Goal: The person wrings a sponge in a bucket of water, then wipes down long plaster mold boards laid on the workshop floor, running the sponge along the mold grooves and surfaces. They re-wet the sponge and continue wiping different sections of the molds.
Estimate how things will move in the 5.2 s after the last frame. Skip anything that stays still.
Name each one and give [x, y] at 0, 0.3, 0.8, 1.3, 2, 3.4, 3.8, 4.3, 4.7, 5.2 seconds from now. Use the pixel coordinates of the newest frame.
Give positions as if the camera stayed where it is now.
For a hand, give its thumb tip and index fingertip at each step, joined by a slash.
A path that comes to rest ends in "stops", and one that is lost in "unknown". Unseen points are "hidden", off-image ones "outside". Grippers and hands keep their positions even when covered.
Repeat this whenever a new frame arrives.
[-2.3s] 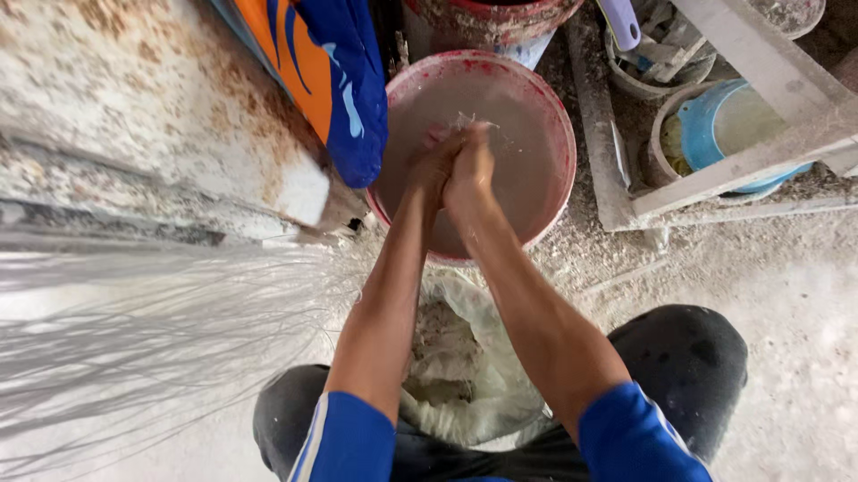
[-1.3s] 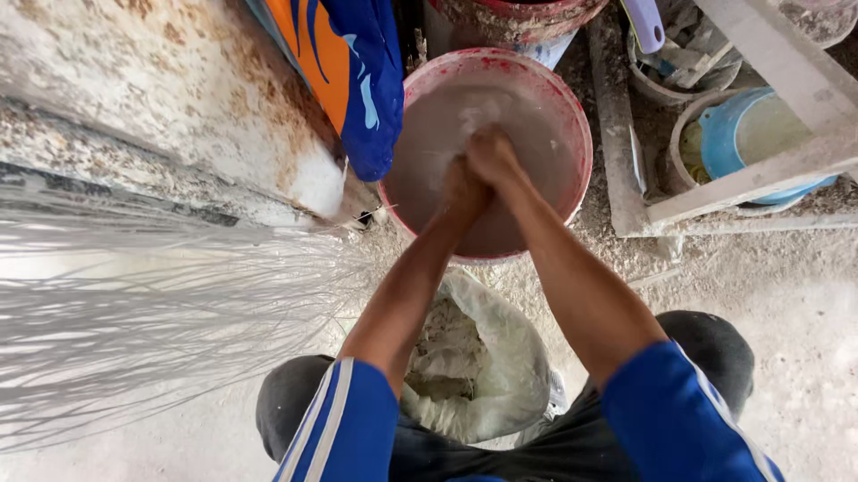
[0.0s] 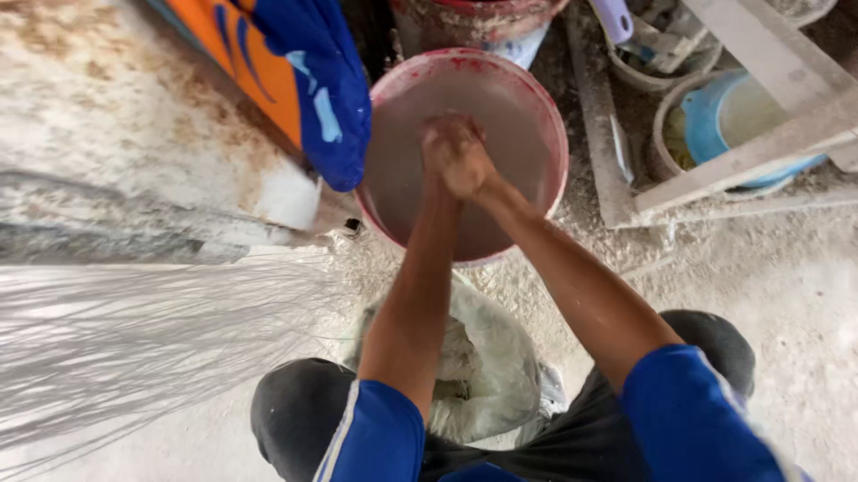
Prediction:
dark flat rectangular scraper: hidden hidden hidden [466, 123] [455, 203] [465, 193] [451, 193] [447, 183] [427, 207] [457, 187]
left hand: [436, 118]/[461, 111] [506, 168]/[498, 166] [425, 178]/[413, 163] [475, 148]/[470, 127] [464, 114]/[460, 102] [449, 156]/[423, 146] [417, 150]/[410, 148] [428, 143]/[420, 148] [426, 156]/[429, 133] [437, 110]/[454, 131]
right hand: [426, 165]/[423, 156] [438, 161]/[440, 158] [417, 213]/[419, 214] [481, 153]/[481, 161] [476, 160]/[478, 168] [462, 131]/[472, 122] [428, 144]/[453, 137] [437, 151]/[458, 135] [415, 146]/[416, 138] [452, 147]/[444, 151]

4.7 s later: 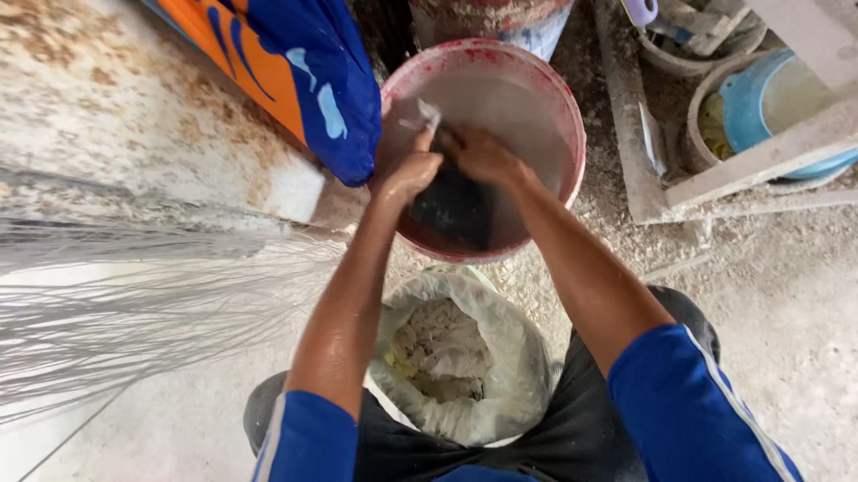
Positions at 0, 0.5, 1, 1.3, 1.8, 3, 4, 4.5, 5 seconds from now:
dark flat rectangular scraper: [453, 201] [484, 180] [482, 170] [489, 173] [485, 197] [484, 195] [509, 176] [502, 156] [470, 161]
left hand: [451, 149]/[455, 125] [463, 101]/[482, 122] [479, 118]/[473, 117] [480, 117]/[476, 117] [488, 144]/[473, 144] [487, 120]/[474, 130] [477, 126]/[463, 121] [501, 118]/[484, 115] [446, 91]/[435, 89]
right hand: [440, 138]/[442, 131] [477, 138]/[470, 143] [499, 102]/[492, 130] [489, 115]/[490, 124] [483, 104]/[488, 113] [491, 117]/[488, 124] [492, 119]/[488, 136] [564, 111]/[545, 148] [479, 145]/[493, 118]

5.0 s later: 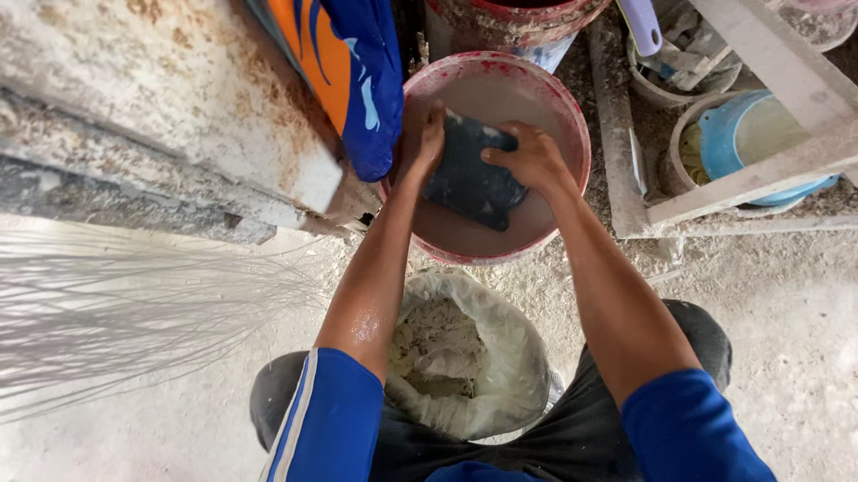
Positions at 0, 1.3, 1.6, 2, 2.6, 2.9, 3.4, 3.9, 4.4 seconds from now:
dark flat rectangular scraper: [472, 169] [491, 162] [493, 135] [453, 143] [467, 152] [462, 168] [487, 201] [570, 337] outside
left hand: [455, 101]/[442, 98] [489, 142]/[480, 113] [496, 137]/[474, 109] [448, 123]/[434, 135] [421, 138]/[451, 164] [432, 154]/[448, 186] [440, 243]/[446, 273] [419, 432]/[414, 441] outside
right hand: [484, 154]/[498, 130] [486, 131]/[478, 139] [529, 103]/[516, 117] [453, 131]/[513, 113] [464, 125]/[514, 124] [483, 106]/[500, 121] [532, 222]/[519, 207] [658, 398]/[631, 342] outside

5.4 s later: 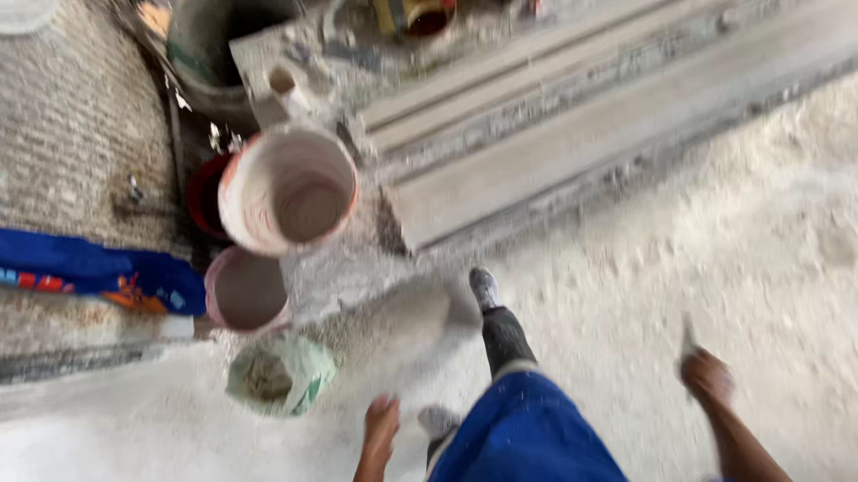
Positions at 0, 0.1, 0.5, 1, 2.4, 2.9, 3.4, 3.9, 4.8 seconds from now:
dark flat rectangular scraper: [688, 337] [711, 288] [512, 19] [478, 10] stops
blue patterned cloth: [94, 272] [94, 272] [94, 272] [94, 272] [171, 211] [84, 205] [144, 233] [95, 224] [83, 210]
left hand: [397, 390]/[393, 389] [383, 393]/[377, 394] [406, 322]/[404, 331] [307, 333]/[318, 351] [117, 230]/[141, 233] [45, 192]/[71, 195] outside/[8, 209] [84, 257]/[90, 256] [109, 249]/[104, 248]
right hand: [676, 336]/[679, 330] [706, 292]/[717, 284] [524, 26]/[529, 28] [479, 14]/outside outside/[5, 214] outside [25, 268]/[27, 264] outside outside/[4, 226]

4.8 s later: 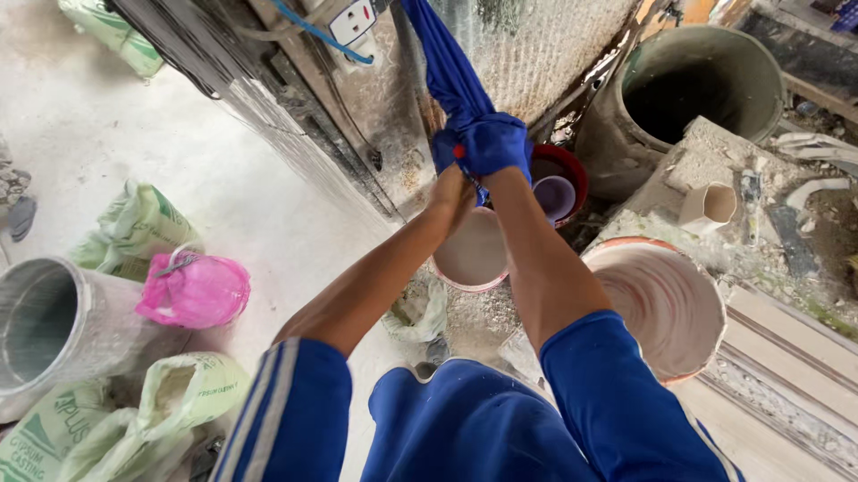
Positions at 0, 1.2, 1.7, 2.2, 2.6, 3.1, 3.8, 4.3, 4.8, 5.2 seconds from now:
blue patterned cloth: [476, 120] [483, 154] [491, 203] [505, 172] [423, 142] [443, 161] stops
narrow metal putty knife: [751, 201] [751, 201] [751, 201] [751, 201] [751, 201] [751, 201] [751, 201] [751, 201] [773, 228] outside
left hand: [480, 196]/[477, 189] [466, 133]/[455, 123] [480, 121]/[487, 128] [490, 154]/[480, 144] [436, 195]/[426, 182] [488, 353]/[484, 331] [626, 471]/[622, 447] outside/[665, 432] [685, 479]/[677, 428] [679, 478]/[671, 427]
right hand: [455, 136]/[468, 132] [460, 161]/[451, 146] [464, 175]/[456, 153] [499, 182]/[476, 162] [477, 381]/[479, 356] outside [790, 473]/[780, 462] [744, 281]/[742, 282] [760, 231]/[749, 238] outside/[853, 409]

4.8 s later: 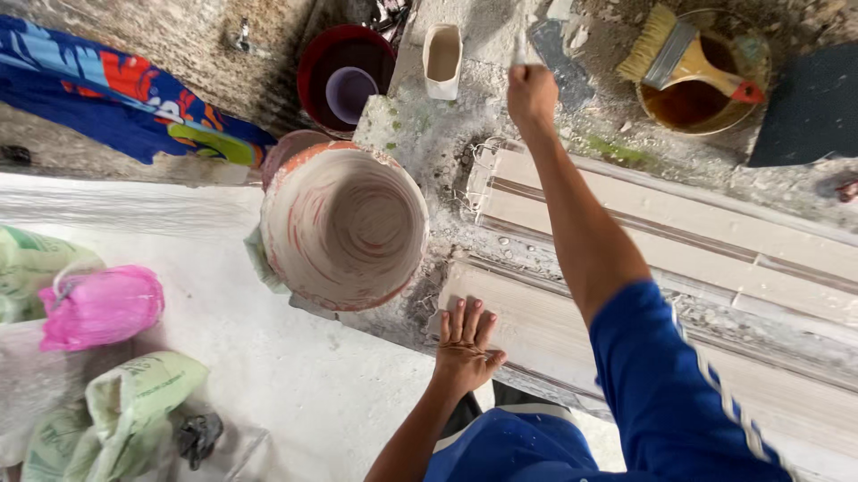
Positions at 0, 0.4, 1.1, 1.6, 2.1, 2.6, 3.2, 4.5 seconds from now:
plaster-coated orange bucket: [345, 225] [345, 225] [372, 149] [390, 153] [390, 153] [390, 153] [390, 153] hidden
narrow metal putty knife: [521, 51] [623, 246] [689, 416] [567, 392] [507, 369] hidden hidden hidden
left hand: [508, 353]/[494, 307] [502, 354]/[491, 307] [333, 193]/[348, 176] [433, 282]/[420, 262] [519, 409]/[521, 378] [504, 371]/[506, 351] [497, 359]/[494, 334] [428, 316]/[426, 297]
right hand: [510, 60]/[512, 72] [602, 273]/[597, 251] [658, 429]/[656, 405] [569, 417]/[570, 403] [500, 392]/[514, 374] [481, 375]/[485, 353] [454, 360]/[466, 338] [417, 340]/[428, 321]

